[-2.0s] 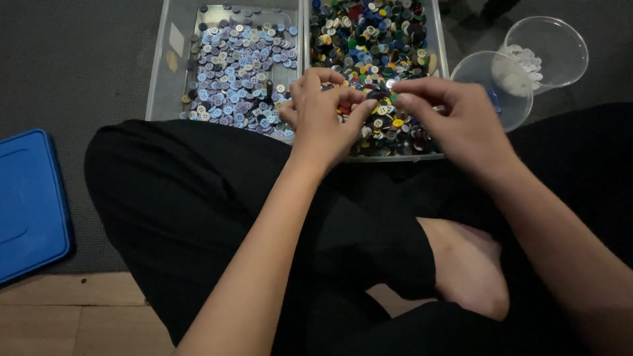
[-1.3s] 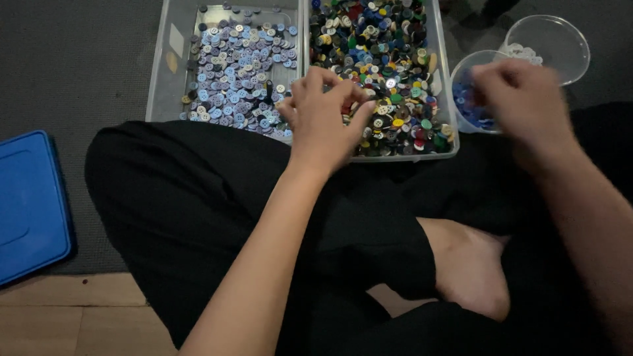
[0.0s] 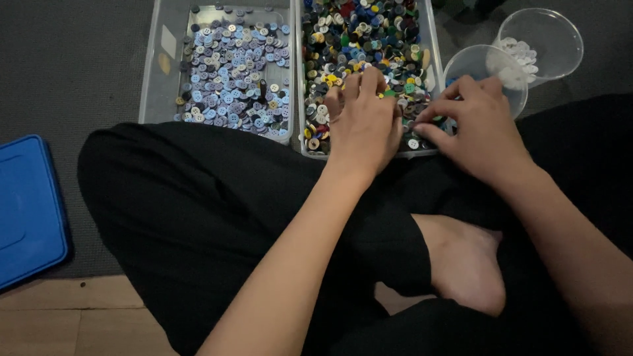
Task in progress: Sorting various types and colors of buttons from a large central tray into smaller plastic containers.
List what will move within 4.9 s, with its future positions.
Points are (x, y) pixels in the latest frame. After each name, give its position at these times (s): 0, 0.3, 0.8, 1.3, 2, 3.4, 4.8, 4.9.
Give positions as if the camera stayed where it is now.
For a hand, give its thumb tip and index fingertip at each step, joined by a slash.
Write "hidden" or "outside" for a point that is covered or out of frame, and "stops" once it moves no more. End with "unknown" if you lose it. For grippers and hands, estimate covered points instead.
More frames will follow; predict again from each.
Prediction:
left hand: (394, 117)/(387, 114) (399, 106)/(392, 111) (402, 101)/(393, 103) (404, 129)/(404, 115) (403, 124)/(396, 115) (383, 112)/(387, 103) (360, 111)/(366, 96) (382, 110)/(376, 91)
right hand: (423, 129)/(428, 125) (431, 105)/(429, 101) (415, 104)/(408, 101) (492, 84)/(510, 73) (424, 132)/(430, 120) (448, 97)/(445, 93) (467, 89)/(472, 78) (452, 95)/(454, 85)

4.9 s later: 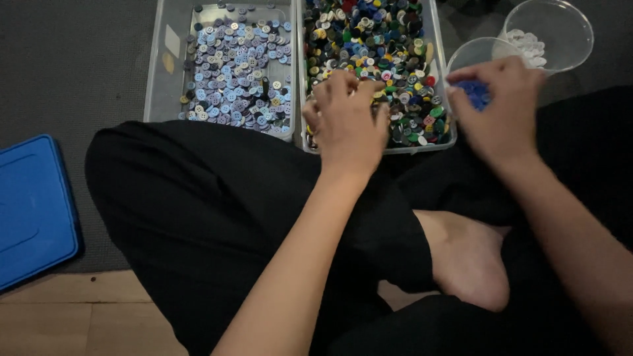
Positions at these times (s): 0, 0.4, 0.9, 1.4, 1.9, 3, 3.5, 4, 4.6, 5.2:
left hand: (384, 107)/(377, 89) (374, 100)/(370, 98) (413, 103)/(408, 112) (346, 90)/(345, 81) (308, 118)/(314, 97) (316, 119)/(309, 118) (326, 88)/(314, 104) (332, 86)/(323, 99) (334, 123)/(341, 99) (332, 119)/(339, 100)
right hand: (455, 92)/(456, 82) (446, 97)/(442, 89) (427, 105)/(423, 91) (451, 86)/(460, 85) (465, 83)/(468, 67) (356, 138)/(352, 117) (370, 89)/(369, 81) (378, 74)/(386, 82) (453, 129)/(454, 107) (430, 105)/(437, 103)

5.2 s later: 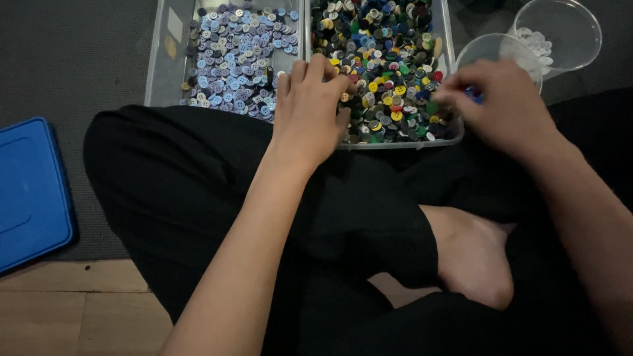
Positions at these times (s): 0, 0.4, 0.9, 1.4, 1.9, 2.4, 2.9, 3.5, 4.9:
left hand: (339, 111)/(347, 91) (341, 108)/(348, 95) (347, 98)/(348, 83) (344, 70)/(352, 46) (357, 62)/(368, 62) (345, 61)/(353, 44) (353, 23)/(356, 18) (399, 21)/(401, 22) (358, 61)/(357, 53)
right hand: (438, 98)/(446, 97) (449, 78)/(440, 83) (530, 81)/(541, 54) (424, 60)/(415, 43) (398, 73)/(396, 65) (386, 65)/(384, 56) (431, 21)/(422, 15) (434, 13)/(415, 25) (501, 71)/(509, 67)

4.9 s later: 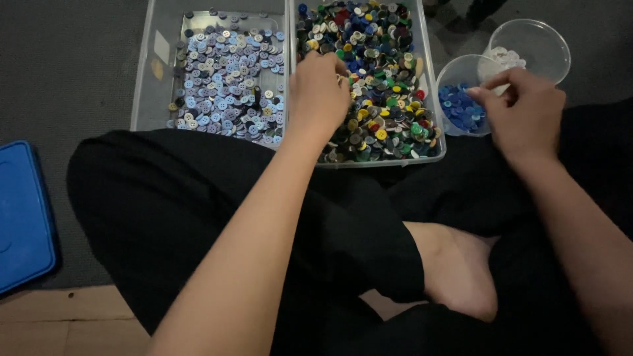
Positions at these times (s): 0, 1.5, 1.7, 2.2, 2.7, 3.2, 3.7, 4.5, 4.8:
small white button: hidden hidden hidden (368, 78) (418, 77) hidden hidden hidden hidden
left hand: (342, 82)/(341, 76) (365, 71)/(361, 68) (354, 71)/(353, 64) (367, 77)/(360, 87) (348, 87)/(344, 91) (344, 102)/(342, 89) (341, 100)/(336, 89) (355, 88)/(344, 81) (361, 84)/(356, 82)
right hand: (479, 92)/(486, 88) (395, 69)/(396, 69) (406, 51)/(406, 52) (391, 65)/(391, 60) (419, 75)/(423, 76) (439, 75)/(438, 70) (392, 86)/(392, 83) (420, 60)/(432, 62) (389, 62)/(387, 57)

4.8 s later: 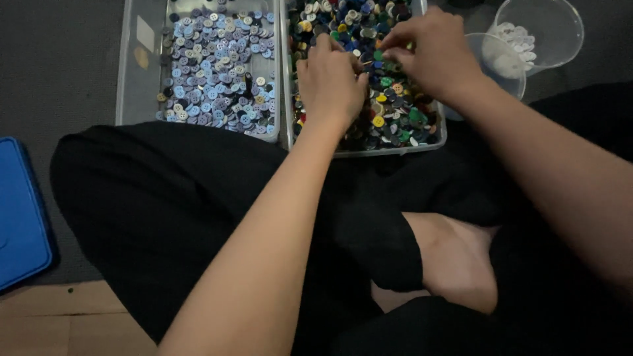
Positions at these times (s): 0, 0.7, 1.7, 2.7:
dark blue button: hidden (383, 58) (511, 64) hidden
left hand: (360, 75)/(355, 74) (381, 68)/(358, 78) (501, 63)/(476, 61) (342, 79)/(346, 72)
right hand: (389, 51)/(387, 46) (395, 45)/(390, 48) (524, 69)/(526, 66) (495, 81)/(506, 83)

